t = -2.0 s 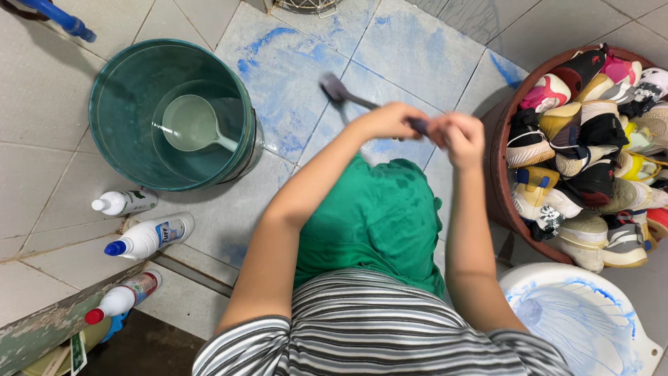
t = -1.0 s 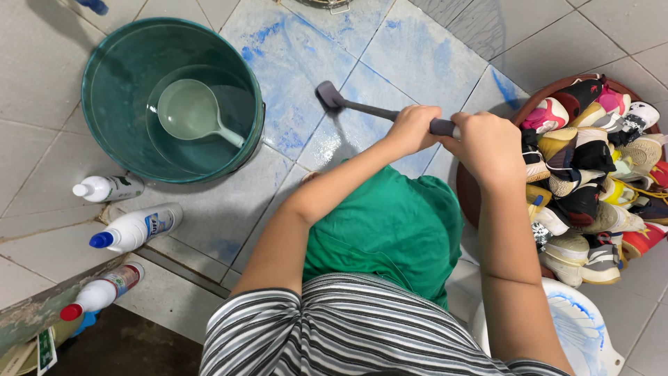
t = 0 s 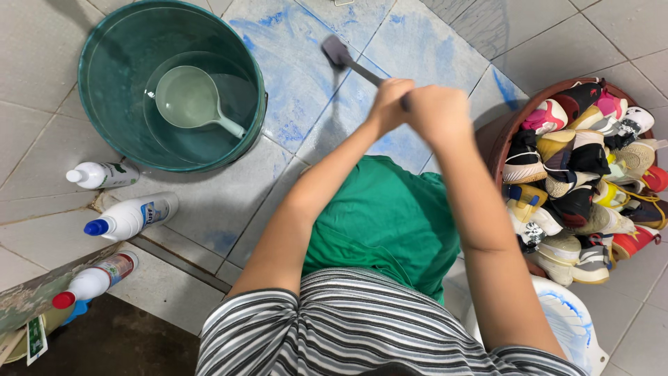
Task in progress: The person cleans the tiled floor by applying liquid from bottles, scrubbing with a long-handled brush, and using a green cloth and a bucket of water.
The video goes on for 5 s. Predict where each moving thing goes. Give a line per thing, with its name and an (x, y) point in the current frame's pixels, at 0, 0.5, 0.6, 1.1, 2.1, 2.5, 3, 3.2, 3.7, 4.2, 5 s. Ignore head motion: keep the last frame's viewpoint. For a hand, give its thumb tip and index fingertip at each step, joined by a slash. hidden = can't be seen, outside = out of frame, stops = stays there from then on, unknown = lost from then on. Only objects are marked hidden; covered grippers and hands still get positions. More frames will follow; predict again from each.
grey long-handled scrub brush: (371, 77) (319, 51) (325, 49) (368, 52) (365, 58) (360, 59) (354, 71) (356, 70) (426, 141) (328, 68) (297, 72)
pale green plastic water dipper: (192, 100) (192, 100) (192, 100) (196, 89) (187, 98) (175, 46) (199, 34) (218, 57) (225, 113) (214, 95) (214, 95)
left hand: (418, 105)/(406, 100) (278, 84)/(281, 69) (233, 73)/(230, 72) (247, 110)/(246, 120) (190, 120)/(189, 125) (193, 101)/(183, 99) (205, 67)/(208, 70) (217, 86)/(219, 93) (228, 133)/(214, 143) (355, 114)/(360, 79) (329, 92)/(328, 87)
right hand: (416, 111)/(420, 112) (365, 94)/(370, 79) (375, 82)/(381, 65) (410, 74)/(422, 57) (403, 78)/(412, 62) (401, 81)/(410, 62) (407, 105)/(412, 85) (412, 106)/(415, 85) (475, 178)/(477, 156) (383, 120)/(384, 105) (351, 120)/(355, 106)

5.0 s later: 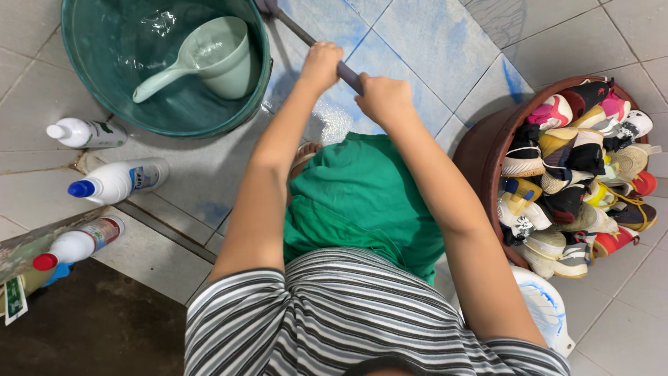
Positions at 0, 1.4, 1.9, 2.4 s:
grey long-handled scrub brush: (311, 43) (437, 76) (394, 82) (416, 81)
left hand: (340, 70)/(340, 65) (450, 86)/(445, 73) (406, 85)/(402, 78) (425, 86)/(422, 76)
right hand: (363, 102)/(369, 88) (548, 50)/(535, 59) unknown

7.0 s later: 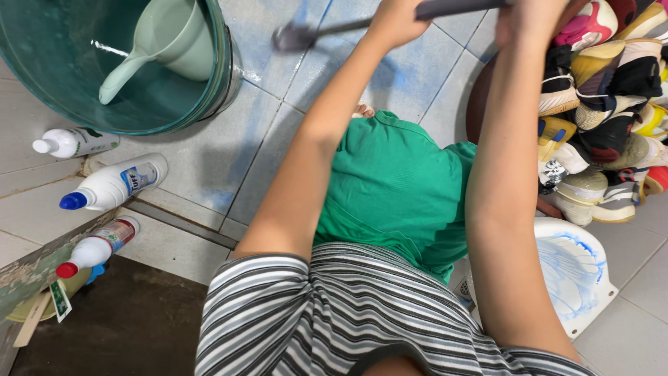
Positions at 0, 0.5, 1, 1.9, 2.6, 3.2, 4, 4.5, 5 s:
grey long-handled scrub brush: (402, 16) (379, 65) (360, 61) (367, 33) (394, 24) (435, 63) (464, 85) outside (430, 59)
left hand: (426, 20)/(423, 10) (396, 63)/(389, 58) (380, 58)/(372, 51) (392, 34)/(385, 30) (424, 62)/(434, 30) (461, 105)/(476, 93) (475, 117)/(475, 101) (416, 48)/(427, 3) (412, 102)/(438, 68)

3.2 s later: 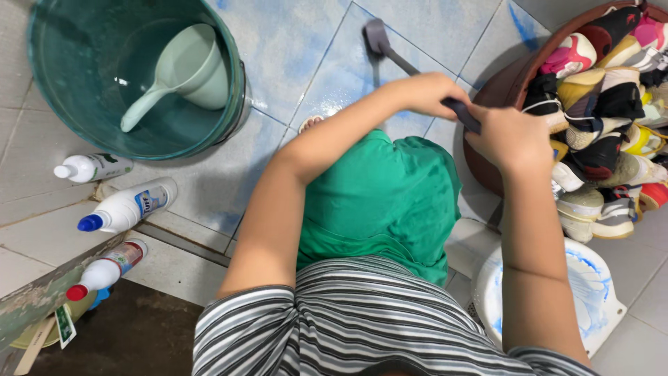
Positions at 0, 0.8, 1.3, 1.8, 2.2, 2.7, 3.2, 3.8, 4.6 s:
grey long-handled scrub brush: (423, 81) (450, 99) outside (417, 77) outside outside (397, 67) outside (396, 50)
left hand: (449, 118)/(462, 107) (463, 129)/(463, 114) (405, 70)/(411, 32) (404, 118)/(426, 87) (396, 111)/(410, 73) (407, 89)/(411, 39) (404, 109)/(402, 96) (396, 75)/(387, 31) (387, 92)/(378, 66)
right hand: (471, 135)/(468, 107) (483, 144)/(495, 130) (417, 11)/(420, 36) (441, 109)/(446, 133) (453, 28)/(446, 56) (429, 22)/(426, 49) (414, 120)/(428, 130) (413, 42)/(421, 47) (385, 94)/(394, 95)

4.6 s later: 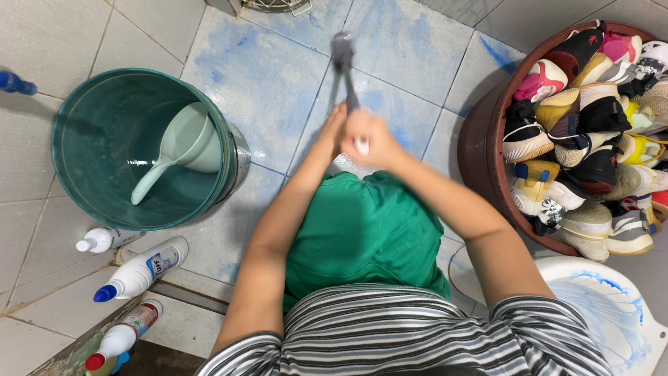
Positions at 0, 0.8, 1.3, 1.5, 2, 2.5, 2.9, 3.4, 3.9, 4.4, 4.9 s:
grey long-handled scrub brush: (351, 94) (342, 52) (319, 70) (361, 70) (456, 129) (471, 153) (456, 193) (485, 118) (479, 121) (450, 95) (464, 79)
left hand: (360, 126)/(349, 103) (353, 123)/(335, 88) (349, 126)/(348, 108) (351, 130)/(347, 108) (422, 172)/(430, 162) (443, 185)/(457, 169) (432, 206)/(442, 200) (433, 173)/(436, 168) (444, 207)/(457, 185) (435, 226)/(432, 221) (438, 222)/(434, 218)
right hand: (348, 132)/(357, 132) (339, 89)/(347, 93) (324, 116)/(330, 117) (344, 114)/(353, 115) (432, 168)/(438, 170) (442, 182)/(448, 180) (445, 229)/(450, 236) (452, 145)/(460, 151) (449, 147)/(455, 152) (411, 115)/(418, 115) (429, 104)/(433, 102)

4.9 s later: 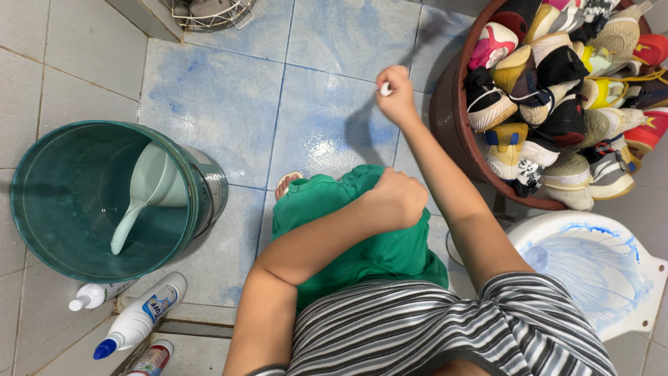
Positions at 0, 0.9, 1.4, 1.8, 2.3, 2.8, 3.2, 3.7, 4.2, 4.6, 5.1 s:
grey long-handled scrub brush: (410, 56) (446, 38) (455, 12) (443, 7) (433, 17) (405, 31) (415, 79) (457, 180) (442, 196) (428, 173) (489, 244)
left hand: (412, 208)/(408, 204) (413, 209)/(408, 205) (408, 204)/(406, 202) (409, 205)/(405, 201) (408, 207)/(405, 205) (407, 204)/(404, 201) (401, 210)/(399, 191) (391, 249)/(397, 244) (459, 281)/(459, 275) (421, 278)/(425, 270) (441, 230)/(464, 216)
right hand: (383, 89)/(385, 86) (404, 46)/(405, 42) (429, 9)/(438, 6) (417, 3)/(424, 2) (406, 28)/(411, 27) (386, 57)/(390, 59) (404, 121)/(401, 102) (469, 215)/(479, 211) (464, 227)/(467, 225) (452, 211)/(452, 205) (547, 289)/(541, 283)

